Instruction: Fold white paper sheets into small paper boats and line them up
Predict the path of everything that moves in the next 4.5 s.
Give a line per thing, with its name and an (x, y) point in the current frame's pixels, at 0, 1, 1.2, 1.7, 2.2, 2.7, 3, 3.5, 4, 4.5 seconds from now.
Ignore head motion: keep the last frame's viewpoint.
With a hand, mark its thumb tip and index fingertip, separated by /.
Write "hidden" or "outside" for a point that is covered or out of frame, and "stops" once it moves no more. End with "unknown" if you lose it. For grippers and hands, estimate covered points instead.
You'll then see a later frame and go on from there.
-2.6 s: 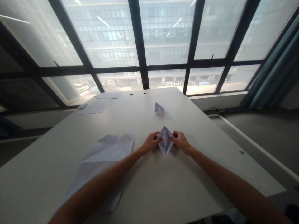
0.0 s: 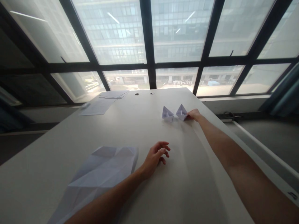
creased white paper sheet: (102, 180) (106, 194) (139, 183) (173, 167) (175, 167) (176, 162) (178, 163) (184, 158) (179, 161) (179, 165)
stack of creased white paper: hidden (101, 206) (136, 195) (175, 177) (177, 178) (177, 173) (166, 186) (152, 177) (120, 184) (113, 182)
left hand: (166, 150)/(169, 145) (112, 189)/(119, 166) (143, 181)/(146, 161) (169, 154)/(166, 141) (167, 151)/(167, 141) (169, 154)/(170, 143) (175, 156)/(177, 146) (160, 158)/(161, 144) (143, 145)/(145, 137) (175, 160)/(175, 146)

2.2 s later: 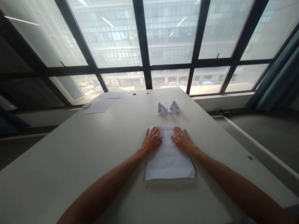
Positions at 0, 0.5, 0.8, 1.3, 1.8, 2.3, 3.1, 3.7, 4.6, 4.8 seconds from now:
creased white paper sheet: (169, 152) (170, 148) (170, 148) (176, 144) (172, 147) (172, 149) (171, 152) (172, 152) (170, 144) (170, 142)
stack of creased white paper: (169, 154) (168, 150) (159, 157) (150, 155) (124, 160) (118, 159) stops
left hand: (161, 137)/(161, 130) (163, 139)/(164, 131) (167, 139)/(169, 132) (156, 142)/(156, 132) (141, 132)/(143, 127) (168, 144)/(168, 133) (167, 144)/(167, 135) (168, 149)/(168, 134) (165, 143)/(166, 138) (163, 140)/(164, 137)
right hand: (173, 136)/(173, 129) (179, 132)/(182, 125) (178, 131)/(178, 129) (187, 126)/(186, 127) (183, 128)/(183, 127) (177, 133)/(176, 125) (175, 134)/(174, 126) (171, 141)/(169, 132) (175, 141)/(171, 138) (178, 139)/(173, 139)

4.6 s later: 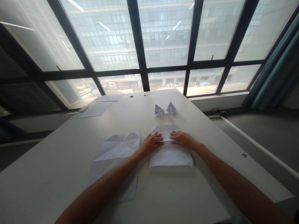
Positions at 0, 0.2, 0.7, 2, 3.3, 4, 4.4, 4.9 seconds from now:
creased white paper sheet: (169, 146) (168, 143) (168, 143) (168, 138) (166, 141) (168, 141) (169, 141) (168, 144)
left hand: (163, 144)/(164, 139) (161, 141)/(162, 138) (161, 141)/(163, 138) (155, 133)/(155, 125) (164, 144)/(160, 133) (165, 147)/(167, 137) (165, 147)/(166, 136) (166, 149)/(168, 139)
right hand: (172, 142)/(169, 139) (175, 139)/(171, 140) (175, 140)/(171, 137) (178, 132)/(178, 128) (168, 140)/(171, 131) (173, 138)/(176, 130) (180, 133)/(181, 126) (168, 140)/(169, 132)

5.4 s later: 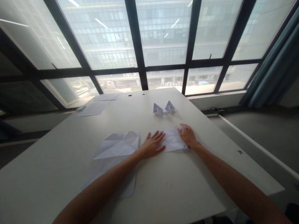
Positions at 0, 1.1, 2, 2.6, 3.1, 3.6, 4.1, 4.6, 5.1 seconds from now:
left hand: (165, 147)/(166, 134) (160, 139)/(161, 136) (156, 134)/(158, 126) (168, 148)/(166, 133) (168, 148)/(166, 134) unknown
right hand: (179, 129)/(180, 124) (181, 127)/(180, 128) (168, 141)/(166, 137) (167, 141)/(166, 132) (173, 134)/(171, 126) (167, 142)/(166, 132) (167, 142)/(167, 131) (170, 137)/(168, 130) unknown

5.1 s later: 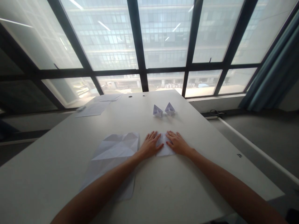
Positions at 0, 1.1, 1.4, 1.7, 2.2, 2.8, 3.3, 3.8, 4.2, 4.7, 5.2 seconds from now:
left hand: (163, 144)/(161, 134) (162, 144)/(162, 134) (162, 144)/(163, 133) (161, 144)/(165, 135) (159, 142)/(164, 135) (160, 139)/(160, 128) (163, 142)/(167, 138) (161, 140)/(163, 139) (164, 148)/(168, 139) (165, 147)/(168, 136) (167, 149)/(167, 136)

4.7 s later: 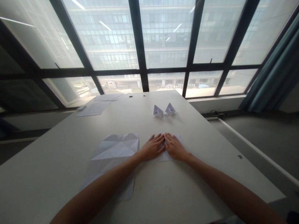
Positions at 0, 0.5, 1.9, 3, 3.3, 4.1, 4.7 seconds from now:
right hand: (165, 144)/(163, 135) (166, 143)/(164, 134) (174, 135)/(174, 131) (173, 135)/(171, 128) (169, 137)/(166, 141) (166, 147)/(164, 138) (169, 142)/(167, 133)

